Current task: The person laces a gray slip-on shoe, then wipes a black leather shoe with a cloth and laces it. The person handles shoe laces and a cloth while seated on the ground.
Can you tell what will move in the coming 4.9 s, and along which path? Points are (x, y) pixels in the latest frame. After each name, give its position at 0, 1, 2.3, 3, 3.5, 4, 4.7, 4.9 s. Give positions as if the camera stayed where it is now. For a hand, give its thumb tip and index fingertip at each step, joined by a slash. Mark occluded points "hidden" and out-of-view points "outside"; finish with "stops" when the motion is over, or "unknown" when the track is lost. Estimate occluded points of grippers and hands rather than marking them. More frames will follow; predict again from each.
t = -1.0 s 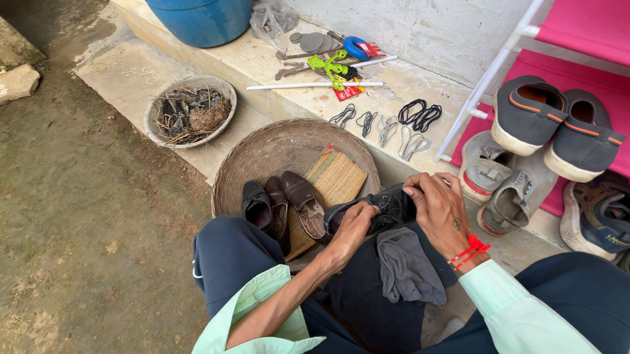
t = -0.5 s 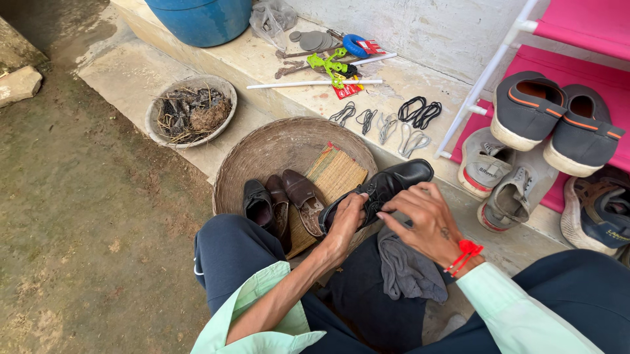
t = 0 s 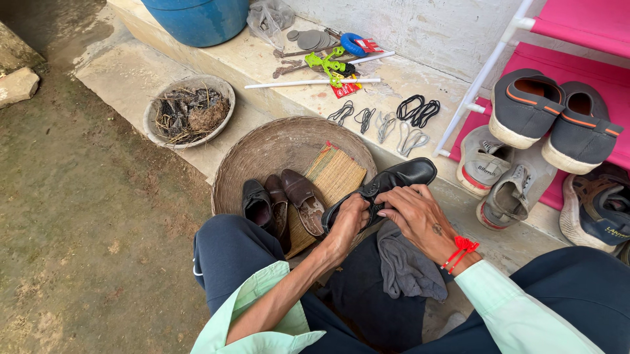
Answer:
black leather lace-up shoe: (380, 191) (382, 195) (378, 195) (380, 196) (388, 206) (377, 187) stops
left hand: (362, 200)/(364, 210) (366, 202)/(371, 208) (358, 197)/(363, 195) (362, 199)/(365, 206) (376, 211)/(378, 214) (366, 201)/(368, 200) (375, 207)/(378, 198) (373, 205)/(376, 194)
right hand: (380, 214)/(381, 202) (393, 198)/(391, 181) (390, 204)/(401, 198) (394, 203)/(385, 174) (393, 194)/(388, 182) (386, 203)/(391, 200) (405, 186)/(400, 188) (400, 188)/(397, 186)

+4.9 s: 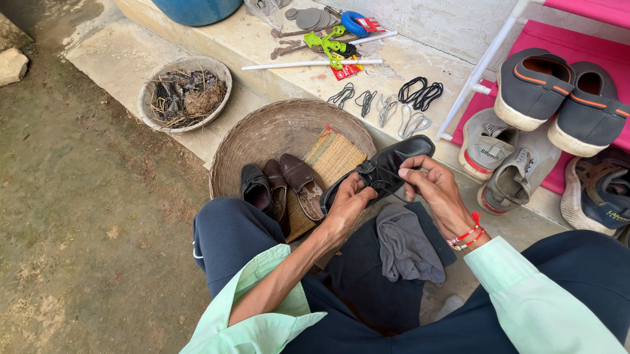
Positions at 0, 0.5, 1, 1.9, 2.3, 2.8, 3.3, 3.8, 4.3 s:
left hand: (375, 191)/(378, 180) (370, 188)/(372, 177) (371, 189)/(373, 179) (368, 189)/(370, 177) (368, 189)/(368, 179) (365, 181)/(364, 184) (362, 169)/(374, 179) (369, 172)/(384, 181) (358, 166)/(372, 178)
right hand: (403, 173)/(400, 172) (395, 185)/(400, 167) (392, 184)/(396, 177) (409, 175)/(414, 172) (438, 154)/(443, 154) (412, 168)/(416, 165) (402, 182)/(400, 174) (385, 191)/(391, 191) (396, 181)/(395, 178)

